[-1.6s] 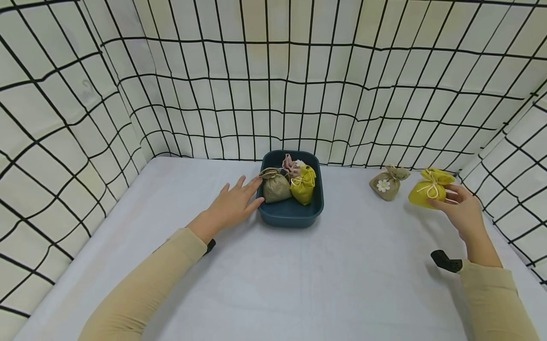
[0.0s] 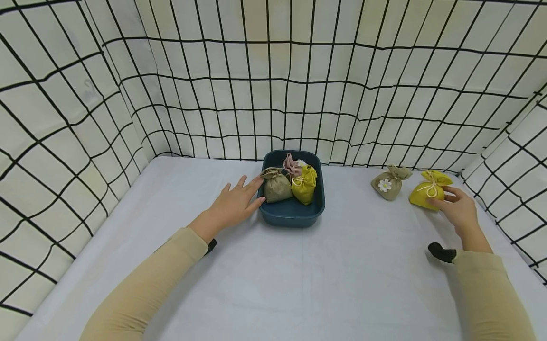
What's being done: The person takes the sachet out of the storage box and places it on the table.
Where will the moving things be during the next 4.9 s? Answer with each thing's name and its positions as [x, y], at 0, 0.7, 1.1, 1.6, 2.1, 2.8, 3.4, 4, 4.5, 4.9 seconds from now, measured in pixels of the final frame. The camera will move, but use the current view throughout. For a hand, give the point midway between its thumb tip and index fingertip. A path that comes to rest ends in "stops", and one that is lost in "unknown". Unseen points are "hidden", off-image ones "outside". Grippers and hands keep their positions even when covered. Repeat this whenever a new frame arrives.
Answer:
right hand: [425, 191] [425, 191] [426, 191] [427, 190] [430, 189] [441, 184] [427, 168] [384, 168] [360, 169] [341, 175]

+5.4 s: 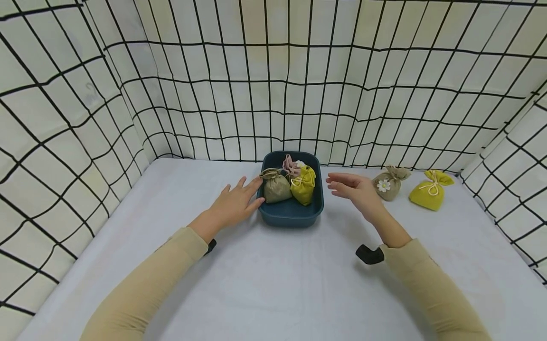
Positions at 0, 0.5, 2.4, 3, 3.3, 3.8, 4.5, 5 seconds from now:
right hand: [320, 178] [308, 175] [289, 184] [290, 180] [291, 179] [290, 176] [300, 172] [304, 172]

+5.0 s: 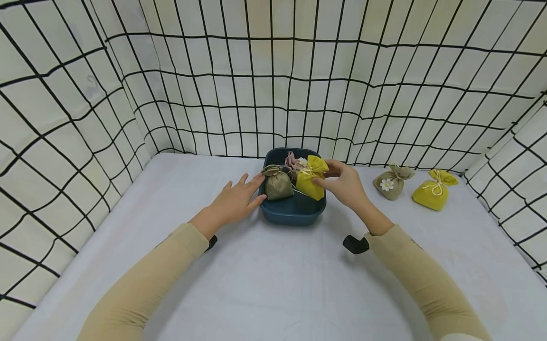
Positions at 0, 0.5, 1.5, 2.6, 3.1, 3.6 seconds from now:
yellow drawstring sachet: [311, 179] [317, 179] [342, 180] [381, 183] [404, 183] [425, 184]
right hand: [306, 170] [314, 171] [338, 172] [379, 175] [405, 177] [423, 177]

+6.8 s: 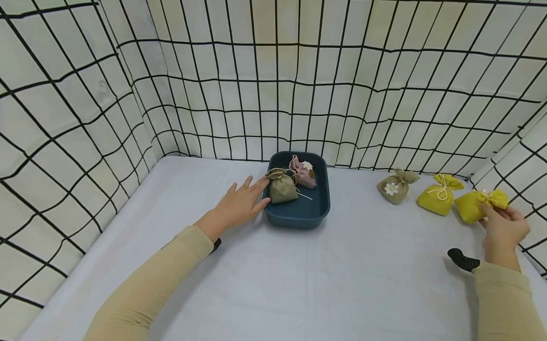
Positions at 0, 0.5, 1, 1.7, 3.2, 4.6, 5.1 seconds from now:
right hand: [473, 201] [469, 202] [473, 199] [492, 198] [455, 163] [329, 178] [300, 183]

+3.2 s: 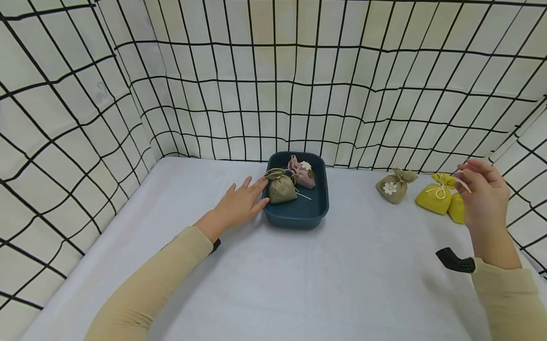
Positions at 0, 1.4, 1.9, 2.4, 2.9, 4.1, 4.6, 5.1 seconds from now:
right hand: [453, 163] [327, 178] [299, 183] [289, 180] [281, 183] [276, 186] stops

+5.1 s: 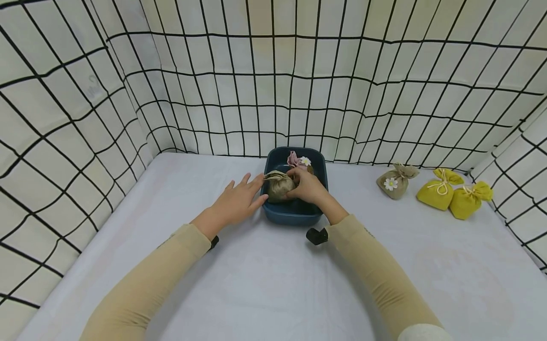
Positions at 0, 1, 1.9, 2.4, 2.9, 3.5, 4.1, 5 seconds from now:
plain khaki drawstring sachet: [281, 186] [285, 182] [291, 180] [297, 183] [307, 182] [321, 182] [341, 185] [368, 185]
right hand: [274, 185] [277, 180] [286, 180] [292, 180] [302, 180] [317, 179] [337, 182] [363, 184]

